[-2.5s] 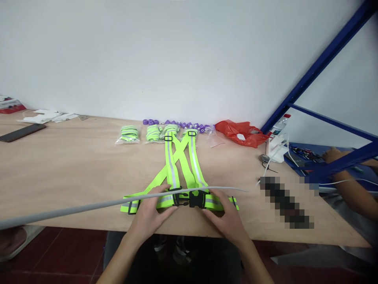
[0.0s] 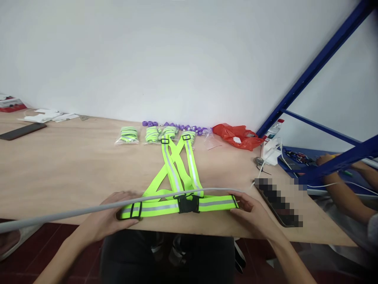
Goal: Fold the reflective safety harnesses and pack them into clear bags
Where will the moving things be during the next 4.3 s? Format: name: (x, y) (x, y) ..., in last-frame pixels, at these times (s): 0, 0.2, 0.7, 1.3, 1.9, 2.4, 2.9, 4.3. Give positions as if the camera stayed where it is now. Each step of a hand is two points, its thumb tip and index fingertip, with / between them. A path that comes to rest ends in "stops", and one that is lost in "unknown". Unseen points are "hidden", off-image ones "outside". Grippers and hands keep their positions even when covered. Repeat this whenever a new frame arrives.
neon yellow reflective harness: (185, 183) (183, 184) (183, 183) (183, 184) (180, 187) (178, 188) (178, 184) (184, 189)
left hand: (136, 216)/(142, 197) (137, 216)/(143, 199) (131, 214)/(134, 203) (131, 213)/(136, 202) (129, 212)/(137, 196) (124, 213)/(134, 195) (126, 210)/(133, 194) (185, 238)/(195, 213)
right hand: (230, 206)/(225, 192) (229, 208)/(225, 193) (233, 212)/(225, 197) (235, 204)/(228, 191) (221, 220)/(217, 202) (227, 222)/(219, 204) (229, 213)/(219, 199) (206, 189)/(201, 172)

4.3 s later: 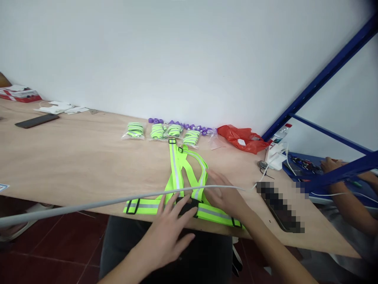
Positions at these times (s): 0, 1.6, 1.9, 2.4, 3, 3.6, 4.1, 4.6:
neon yellow reflective harness: (186, 185) (199, 192) stops
folded harness in clear bag: (191, 138) (191, 138) (191, 138) (191, 138) (190, 135) (189, 134) (184, 132) (186, 131)
left hand: (185, 231)/(196, 208) (204, 256)/(211, 217) (208, 258)/(213, 220) (207, 237)/(212, 219) (209, 225)/(213, 216) stops

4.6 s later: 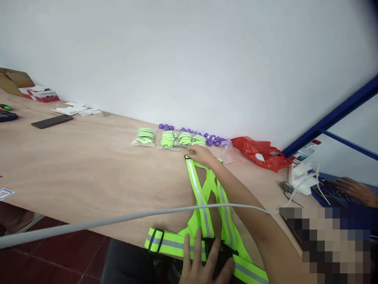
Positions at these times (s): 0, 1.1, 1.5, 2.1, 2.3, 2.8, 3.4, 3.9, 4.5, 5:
left hand: (228, 261)/(233, 254) (221, 265)/(229, 254) (216, 281)/(228, 254) outside/(221, 251) (207, 277)/(219, 251) outside/(221, 251) (207, 262)/(210, 236) (226, 276)/(226, 252) outside/(223, 256) outside/(223, 260)
right hand: (189, 155)/(187, 151) (205, 155)/(203, 153) (203, 151)/(201, 147) (203, 149)/(205, 145) (202, 148)/(206, 144) (203, 152)/(203, 148) (201, 158)/(195, 150) (197, 159)/(192, 156) (195, 153)/(192, 150) (199, 150)/(197, 147)

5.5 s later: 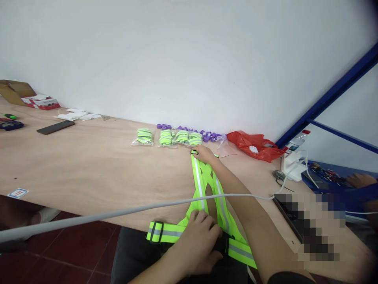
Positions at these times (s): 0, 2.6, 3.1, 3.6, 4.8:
neon yellow reflective harness: (211, 208) (208, 207) (209, 208) (202, 202) (202, 202)
right hand: (194, 154)/(192, 150) (308, 283)/outside (273, 258)/(283, 249) (258, 241)/(256, 229) (249, 275)/(259, 249)

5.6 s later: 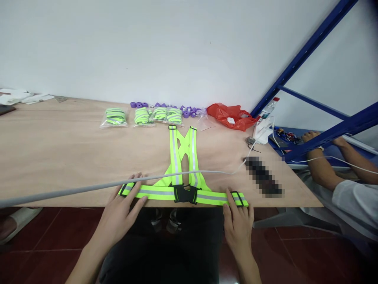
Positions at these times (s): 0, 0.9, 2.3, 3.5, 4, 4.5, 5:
left hand: (143, 197)/(143, 176) (143, 189)/(143, 174) (183, 199)/(188, 177) (196, 204)/(204, 194) (203, 218)/(211, 197) (198, 218)/(205, 195) (195, 215)/(203, 193)
right hand: (224, 206)/(226, 190) (222, 203)/(226, 189) (211, 201)/(212, 186) (214, 201)/(215, 187) (218, 199)/(218, 187) (226, 199)/(224, 186) (218, 196)/(229, 186)

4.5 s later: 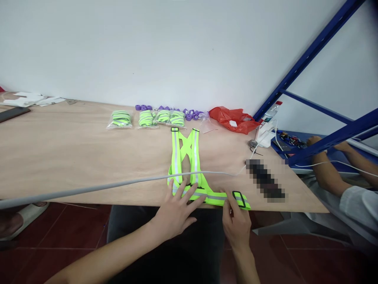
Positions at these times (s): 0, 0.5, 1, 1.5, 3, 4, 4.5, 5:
left hand: (199, 218)/(206, 196) (196, 216)/(205, 194) (196, 218)/(196, 201) (171, 210)/(182, 206) (180, 195)/(182, 188) (176, 207)/(186, 190) (173, 208)/(182, 193) (180, 210)/(182, 195)
right hand: (227, 201)/(225, 188) (219, 197)/(231, 187) (188, 193)/(177, 189) (184, 196)/(175, 191) (196, 200)/(191, 184) (196, 206)/(187, 193) (200, 208)/(189, 197) (199, 206)/(191, 198)

